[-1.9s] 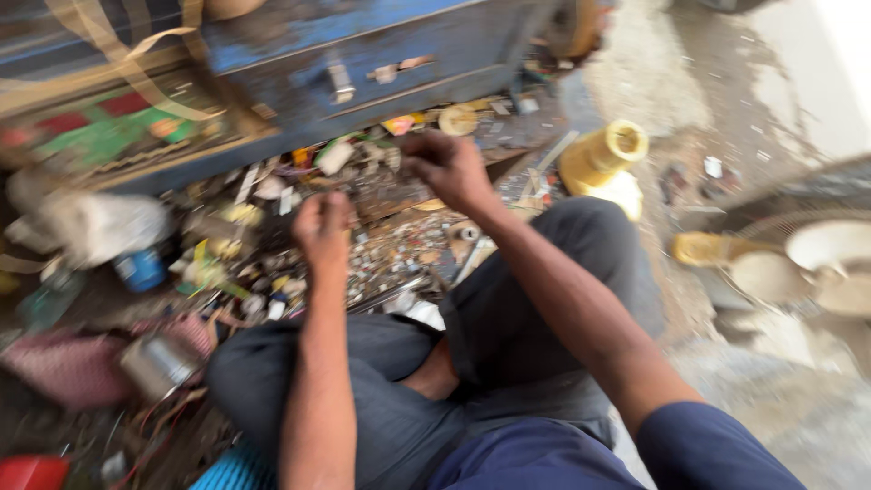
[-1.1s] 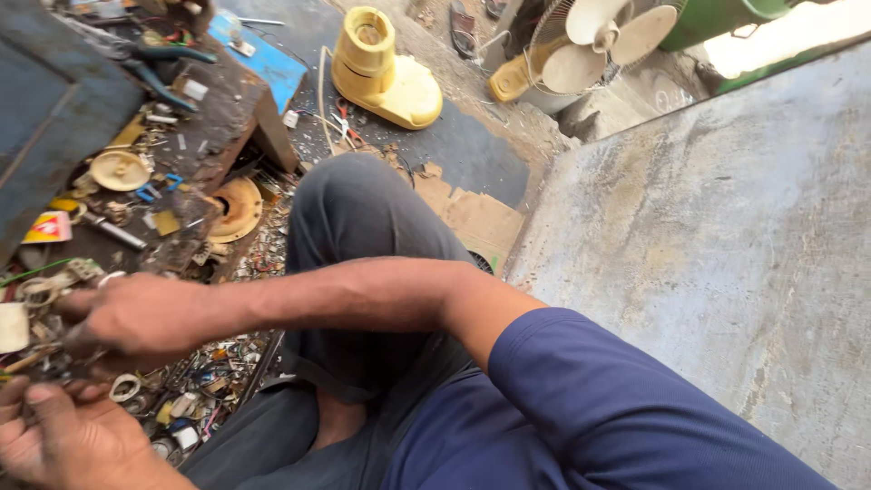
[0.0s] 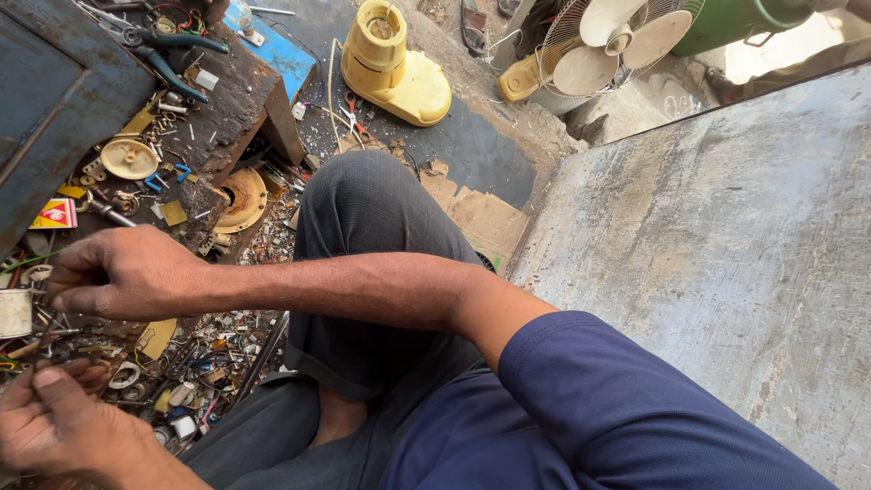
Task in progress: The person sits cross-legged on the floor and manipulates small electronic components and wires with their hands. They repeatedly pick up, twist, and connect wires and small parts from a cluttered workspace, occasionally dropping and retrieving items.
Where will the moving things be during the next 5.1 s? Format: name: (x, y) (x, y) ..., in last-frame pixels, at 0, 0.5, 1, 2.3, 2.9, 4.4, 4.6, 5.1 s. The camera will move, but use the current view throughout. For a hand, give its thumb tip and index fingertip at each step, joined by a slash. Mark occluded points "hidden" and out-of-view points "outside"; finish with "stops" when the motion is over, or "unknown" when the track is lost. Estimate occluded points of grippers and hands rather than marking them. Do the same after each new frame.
thin wire piece: (49, 332) hidden hidden hidden hidden (77, 363) (105, 360) (103, 350)
left hand: (57, 372)/(58, 361) (87, 354)/(106, 347) (106, 354)/(115, 346) (59, 378)/(58, 366) (82, 374)/(79, 374) (56, 395)/(54, 398) (97, 373)/(93, 374) (109, 365)/(96, 353)
right hand: (62, 311)/(57, 298) (66, 356)/(75, 331) (64, 353)/(69, 321) (37, 321)/(59, 301) (93, 377)/(73, 365) (108, 345)/(83, 340) (128, 355)/(111, 347) (126, 344)/(118, 338)

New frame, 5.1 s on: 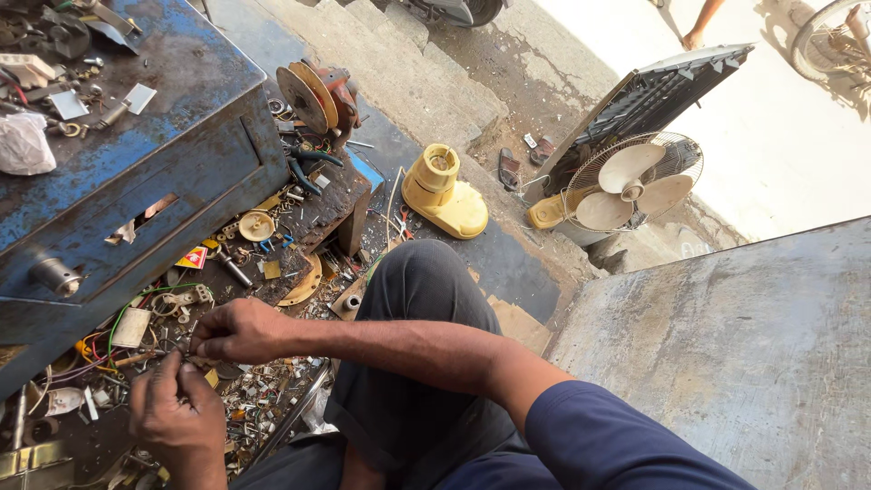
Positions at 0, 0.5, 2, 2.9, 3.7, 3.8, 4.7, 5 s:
thin wire piece: (184, 355) (182, 359) (173, 371) (195, 356) (192, 346) (188, 350) (188, 354) (182, 354)
right hand: (204, 353)/(196, 348) (192, 365)/(184, 349) (199, 372)/(176, 356) (203, 356)/(200, 342) (198, 355)/(198, 335) (197, 359)/(195, 341) (197, 351)/(189, 340) (191, 355)/(184, 340)

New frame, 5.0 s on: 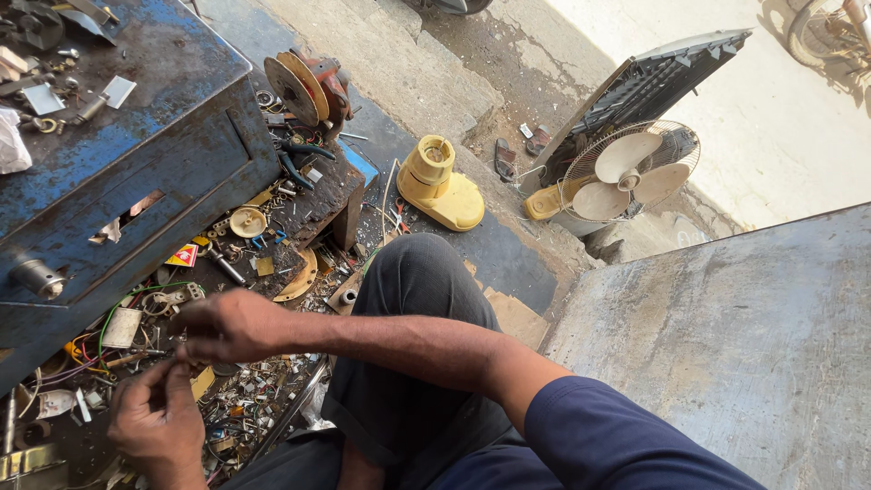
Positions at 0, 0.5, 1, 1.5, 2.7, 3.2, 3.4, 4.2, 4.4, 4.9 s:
thin wire piece: (177, 354) (183, 361) (181, 365) (176, 362) (185, 354) (172, 356) (163, 354) (140, 355) (130, 360) (158, 359)
left hand: (181, 366)/(176, 367) (187, 372)/(172, 364) (185, 369)/(176, 363) (174, 372)/(174, 367) (181, 364)/(164, 351) (168, 369)/(164, 364) (149, 380)/(143, 371) (102, 403)/(102, 410) (95, 406)/(94, 415) (105, 401)/(109, 398)
right hand: (186, 355)/(179, 340) (194, 365)/(182, 352) (192, 374)/(191, 367) (188, 369)/(196, 356) (196, 359)/(201, 346) (187, 356)/(191, 349) (192, 344)/(189, 337) (184, 323)/(184, 310) (167, 320)/(180, 302) (174, 331)/(183, 316)

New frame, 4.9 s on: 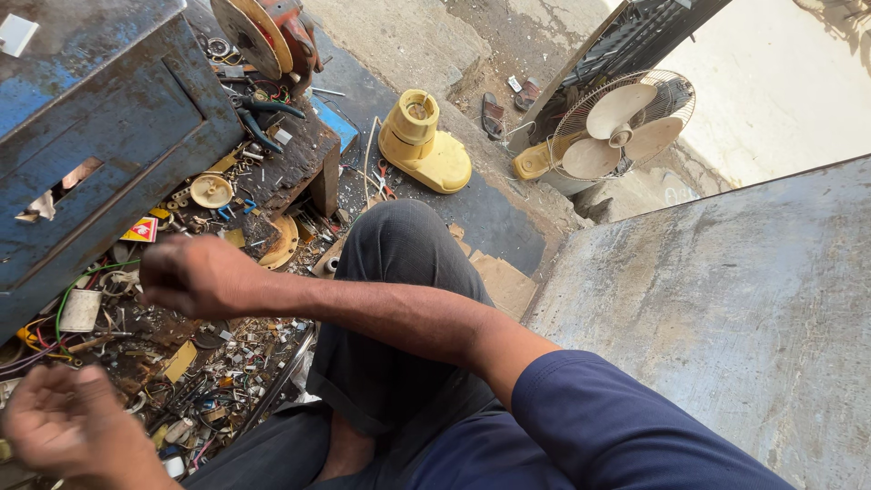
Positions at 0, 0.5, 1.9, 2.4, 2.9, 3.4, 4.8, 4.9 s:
thin wire piece: (133, 336) (161, 334) (154, 344) (157, 332) (154, 325) (149, 333) (148, 309) (148, 308)
left hand: (78, 379)/(83, 376) (165, 342)/(167, 341) (165, 345)/(155, 348) (163, 349)/(158, 343) (168, 349)/(150, 342) (159, 351)/(146, 349) (107, 362)/(95, 360) (110, 363)/(98, 360)
right hand: (147, 307)/(156, 291) (150, 333)/(162, 313) (149, 338)/(162, 323) (156, 329)/(160, 318) (158, 330)/(155, 320) (150, 325)/(159, 313) (173, 259)/(176, 257) (171, 261)/(177, 259)

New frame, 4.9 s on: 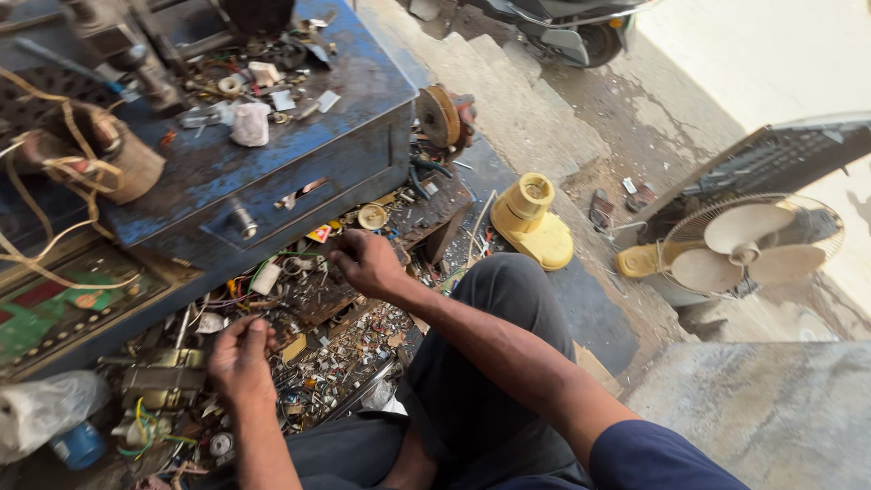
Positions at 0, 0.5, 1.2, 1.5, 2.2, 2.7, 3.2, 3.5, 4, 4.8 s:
thin wire piece: (302, 289) (294, 302) hidden hidden (305, 317) (302, 321) (306, 320) (304, 326) (306, 322) (310, 320)
left hand: (261, 325)/(254, 320) (260, 332)/(252, 329) (243, 334)/(240, 334) (259, 323)/(257, 322) (301, 332)/(296, 325) (295, 329)/(289, 323) (305, 325)/(301, 318) (311, 328)/(309, 325) (323, 329)/(317, 328) (307, 327)/(308, 322)
right hand: (333, 257)/(334, 256) (325, 268)/(333, 270) (332, 272)/(331, 268) (325, 282)/(321, 266) (313, 315)/(313, 309) (316, 322)/(316, 313) (309, 328)/(310, 320) (308, 331)/(309, 317) (312, 328)/(315, 317) (316, 322)/(313, 313)

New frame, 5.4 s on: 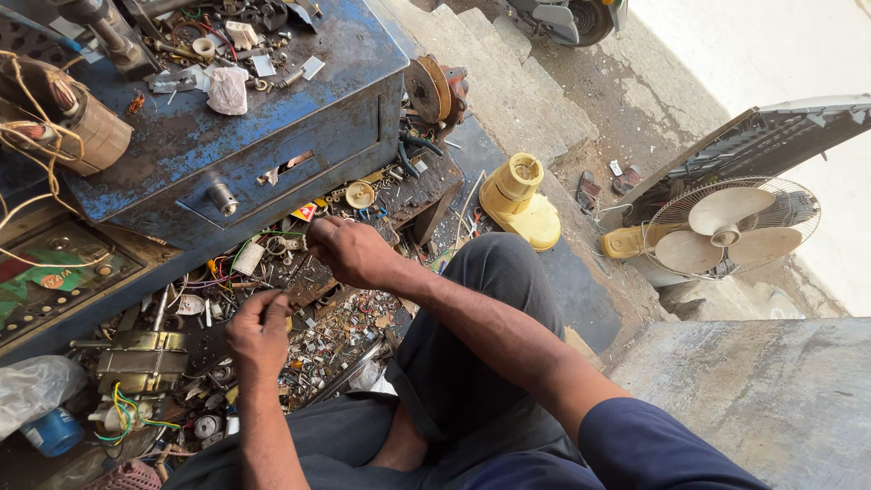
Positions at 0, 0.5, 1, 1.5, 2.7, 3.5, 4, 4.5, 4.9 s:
thin wire piece: (297, 269) (269, 276) (281, 296) (288, 298) (276, 290) (285, 290) (275, 282) (284, 290) (273, 289)
left hand: (281, 299)/(281, 296) (227, 305)/(225, 302) (267, 297)/(263, 293) (284, 302)/(279, 290) (277, 296)/(273, 288) (281, 293)/(278, 292) (277, 293)/(274, 289) (282, 298)/(277, 297) (270, 294)/(266, 289)
right hand: (312, 254)/(314, 245) (309, 264)/(310, 252) (298, 328)/(294, 316) (294, 307)/(284, 292) (287, 286)/(290, 289) (292, 275)/(297, 288) (285, 293)/(272, 288) (292, 283)/(300, 288) (285, 287)/(275, 281)

